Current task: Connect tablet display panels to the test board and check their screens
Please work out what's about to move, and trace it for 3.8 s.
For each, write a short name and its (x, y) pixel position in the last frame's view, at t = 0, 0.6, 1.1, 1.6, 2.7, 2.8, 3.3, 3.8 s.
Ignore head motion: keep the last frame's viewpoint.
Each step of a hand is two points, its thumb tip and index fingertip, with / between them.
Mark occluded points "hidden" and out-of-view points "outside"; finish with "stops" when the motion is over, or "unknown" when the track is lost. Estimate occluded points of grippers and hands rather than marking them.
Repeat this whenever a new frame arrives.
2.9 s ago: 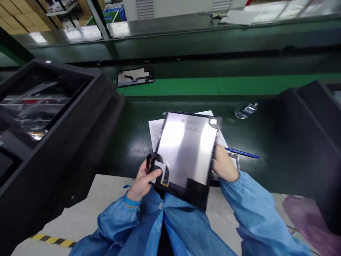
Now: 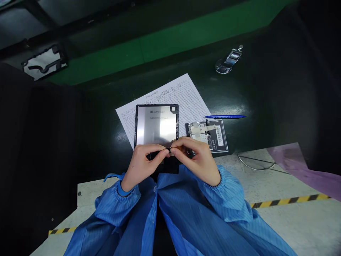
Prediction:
tablet display panel: (157, 137) (156, 138) (158, 147) (155, 169) (160, 152) (160, 148) (153, 140) (155, 141)
orange flex ribbon cable: (175, 147) (177, 139) (177, 139) (177, 139) hidden hidden hidden hidden
left hand: (168, 149)/(172, 156) (139, 145)/(142, 133) (129, 144)/(130, 133) (135, 143)/(131, 137) (130, 136)/(142, 132) (131, 136)/(145, 132) (131, 141)/(133, 141) (128, 143)/(136, 138)
right hand: (172, 148)/(172, 153) (191, 157)/(185, 155) (171, 166)/(171, 157) (164, 172)/(161, 175) (214, 132)/(206, 126) (206, 143)/(194, 125) (171, 153)/(173, 131) (179, 151)/(175, 137)

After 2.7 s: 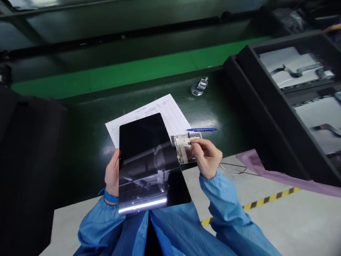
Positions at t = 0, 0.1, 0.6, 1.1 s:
tablet display panel: (149, 164) (149, 160) (143, 152) (145, 153)
left hand: (120, 150)/(132, 145) (120, 149)/(135, 145) (120, 154)/(123, 154) (117, 156)/(125, 151)
right hand: (193, 143)/(188, 138) (187, 152)/(178, 137) (159, 164)/(160, 143) (166, 162)/(162, 148)

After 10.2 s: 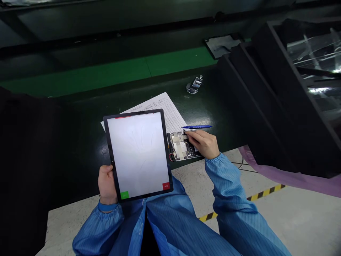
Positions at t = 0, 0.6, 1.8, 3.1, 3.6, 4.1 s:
tablet display panel: (139, 155) (136, 200) (129, 166) (73, 65) outside hidden
orange flex ribbon cable: hidden (149, 138) (154, 159) (150, 148) stops
left hand: (114, 165)/(111, 170) (115, 171)/(122, 166) (145, 163)/(145, 167) (87, 179)/(84, 169) (72, 202)/(78, 193) unknown
right hand: (189, 134)/(184, 132) (155, 158)/(148, 156) (149, 161)/(150, 162) (82, 53)/(87, 57) outside outside

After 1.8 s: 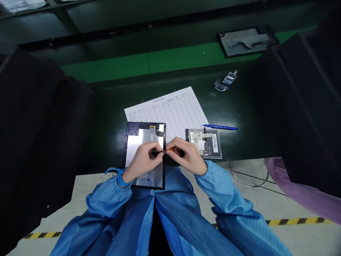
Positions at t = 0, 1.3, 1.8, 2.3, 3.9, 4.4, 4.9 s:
tablet display panel: (145, 153) (107, 53) (21, 44) hidden hidden hidden hidden
tablet display panel: hidden outside outside outside outside (7, 209) (100, 182)
tablet display panel: hidden hidden hidden hidden hidden outside (88, 208)
pair of stacked display panels: hidden outside outside outside outside (173, 54) (160, 76)
orange flex ribbon cable: (170, 151) (167, 140) stops
left hand: (161, 152)/(161, 156) (107, 157)/(106, 148) (97, 171)/(103, 164) outside unknown
right hand: (166, 150)/(167, 152) (117, 42)/(120, 46) (17, 33)/outside outside unknown

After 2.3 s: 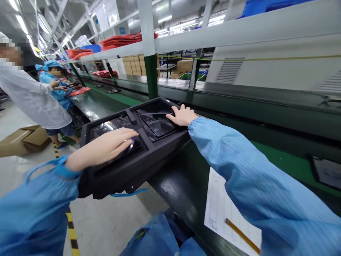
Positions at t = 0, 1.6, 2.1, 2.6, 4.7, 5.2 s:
tablet display panel: (111, 137) (97, 135) (130, 170) (164, 207) (186, 189) (186, 189)
tablet display panel: hidden (95, 142) (138, 185) (204, 251) (211, 203) (213, 201)
pair of stacked display panels: (159, 121) (183, 97) outside (286, 178) (281, 196) (281, 196)
black foam tray: (136, 135) (136, 135) (136, 135) (136, 135) hidden (134, 204)
left hand: (130, 143)/(138, 137) (104, 109)/(102, 126) unknown
right hand: (166, 115)/(173, 109) (197, 88)/(196, 94) outside (324, 211)/(300, 189) (225, 207)/(222, 195) (227, 211)/(224, 196)

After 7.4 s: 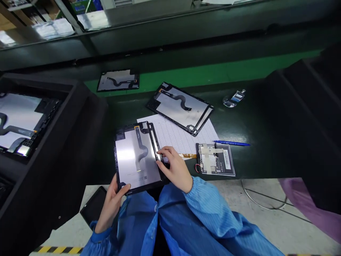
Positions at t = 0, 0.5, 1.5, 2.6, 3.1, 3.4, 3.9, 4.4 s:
tablet display panel: (137, 158) (137, 156) (158, 172) (141, 153) (144, 153) (144, 153) (143, 153) (144, 149)
orange flex ribbon cable: (185, 156) (185, 156) hidden (186, 150) (174, 156) (172, 157) (178, 156) (173, 159)
left hand: (130, 181)/(124, 167) (128, 177)/(118, 172) (105, 152)/(107, 141) (127, 164)/(124, 156) (135, 150)/(132, 145) (145, 148)/(141, 148) (138, 150)/(134, 141) (142, 156)/(152, 178)
right hand: (159, 161)/(157, 154) (161, 159)/(157, 153) (180, 175)/(171, 162) (187, 144)/(183, 153) (173, 156)/(173, 160) (170, 157)/(170, 159) stops

